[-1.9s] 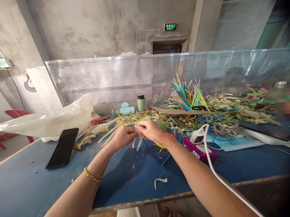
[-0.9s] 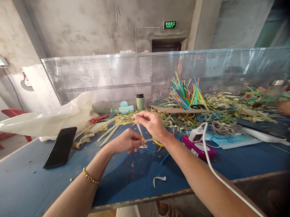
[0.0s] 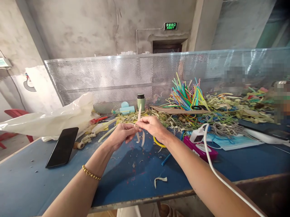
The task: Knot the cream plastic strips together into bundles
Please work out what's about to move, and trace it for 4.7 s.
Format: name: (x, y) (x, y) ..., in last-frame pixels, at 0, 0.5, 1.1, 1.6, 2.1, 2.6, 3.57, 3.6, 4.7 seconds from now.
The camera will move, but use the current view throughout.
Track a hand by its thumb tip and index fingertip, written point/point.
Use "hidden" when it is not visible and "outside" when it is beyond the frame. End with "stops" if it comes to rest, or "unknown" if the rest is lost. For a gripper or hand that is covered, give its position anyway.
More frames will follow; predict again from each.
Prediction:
cream plastic strips: (139, 128) (137, 128) (136, 126) (136, 127) (136, 127) (136, 128) (136, 130) (136, 130) (133, 129)
left hand: (140, 128)/(140, 134) (136, 122)/(138, 135) (137, 123)/(134, 132) (137, 123)/(131, 131) (136, 122)/(134, 131) (139, 124)/(137, 133) (140, 128)/(135, 135) (140, 128)/(135, 135) (136, 125)/(135, 126)

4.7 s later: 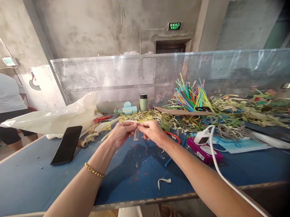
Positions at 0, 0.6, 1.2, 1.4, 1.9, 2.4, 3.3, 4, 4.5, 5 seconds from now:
cream plastic strips: (136, 130) (137, 130) (139, 129) (139, 132) (139, 133) (141, 135) stops
left hand: (140, 125)/(139, 126) (138, 122)/(136, 124) (142, 128)/(140, 132) (145, 134)/(143, 139) (144, 134)/(143, 138) (146, 137)/(145, 139) (142, 132)/(140, 138) (142, 131)/(139, 136) (143, 130)/(139, 138) (143, 132)/(143, 137)
right hand: (136, 126)/(139, 133) (136, 129)/(139, 136) (141, 120)/(143, 127) (138, 128)/(138, 131) (135, 127)/(138, 130) (135, 126)/(137, 128) (139, 122)/(140, 132) (139, 123)/(143, 132) (141, 129)/(142, 132) (140, 126)/(141, 129)

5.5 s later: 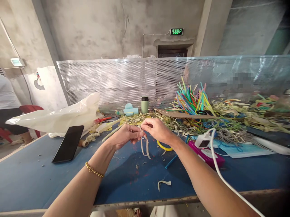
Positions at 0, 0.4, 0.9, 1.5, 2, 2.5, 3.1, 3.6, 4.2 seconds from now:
cream plastic strips: (143, 136) (142, 137) (142, 135) (142, 134) (141, 133) (139, 130) stops
left hand: (145, 135)/(144, 139) (144, 134)/(144, 136) (144, 128)/(142, 132) (143, 128)/(142, 130) (141, 125)/(137, 127) stops
right hand: (141, 126)/(143, 131) (139, 127)/(141, 130) (140, 124)/(141, 127) (142, 120)/(143, 124) (138, 128)/(140, 130) (139, 127)/(140, 130) (141, 126)/(141, 128) (141, 122)/(143, 127) (140, 126)/(141, 131)

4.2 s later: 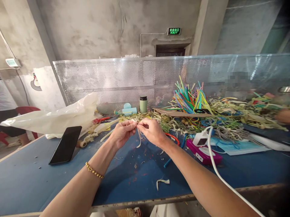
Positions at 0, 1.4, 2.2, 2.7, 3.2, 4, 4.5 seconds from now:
cream plastic strips: (138, 130) (140, 130) (141, 130) (141, 136) (141, 133) (141, 135) (138, 131)
left hand: (139, 123)/(136, 125) (140, 124)/(139, 128) (143, 126)/(140, 130) (146, 131)/(143, 135) (143, 126)/(142, 129) (145, 130)/(143, 133) (140, 127)/(140, 128)
right hand: (138, 125)/(139, 131) (139, 119)/(139, 123) (139, 121)/(141, 125) (139, 124)/(140, 127) (138, 121)/(140, 122) (138, 121)/(139, 122) (144, 120)/(142, 123)

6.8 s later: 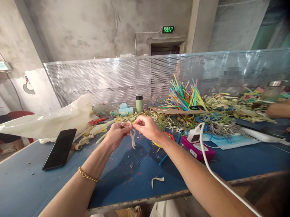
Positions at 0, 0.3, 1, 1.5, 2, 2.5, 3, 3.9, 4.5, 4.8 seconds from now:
left hand: (136, 127)/(132, 130) (135, 127)/(133, 130) (131, 124)/(130, 124) (134, 125)/(132, 127) (133, 123)/(132, 126) (133, 122)/(131, 125) (135, 124)/(133, 127) (137, 126)/(134, 129) (136, 125)/(134, 128) (138, 128)/(138, 130)
right hand: (134, 126)/(135, 127) (133, 126)/(135, 127) (133, 125)/(140, 132) (132, 125)/(135, 132) (131, 123)/(135, 131) (135, 120)/(136, 126) (136, 124)/(136, 128) (135, 124)/(135, 127) (134, 123)/(135, 127) (133, 122)/(137, 128)

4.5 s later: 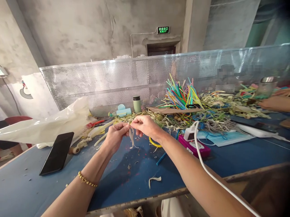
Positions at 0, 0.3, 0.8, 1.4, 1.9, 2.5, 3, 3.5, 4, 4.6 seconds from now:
left hand: (132, 125)/(130, 129) (134, 129)/(134, 131) (135, 130)/(133, 133) (133, 129)/(134, 130) (133, 131)/(134, 130) (130, 125)/(129, 128) (130, 125)/(128, 127) (129, 125)/(127, 128) (137, 131)/(136, 133) (138, 132)/(135, 136)

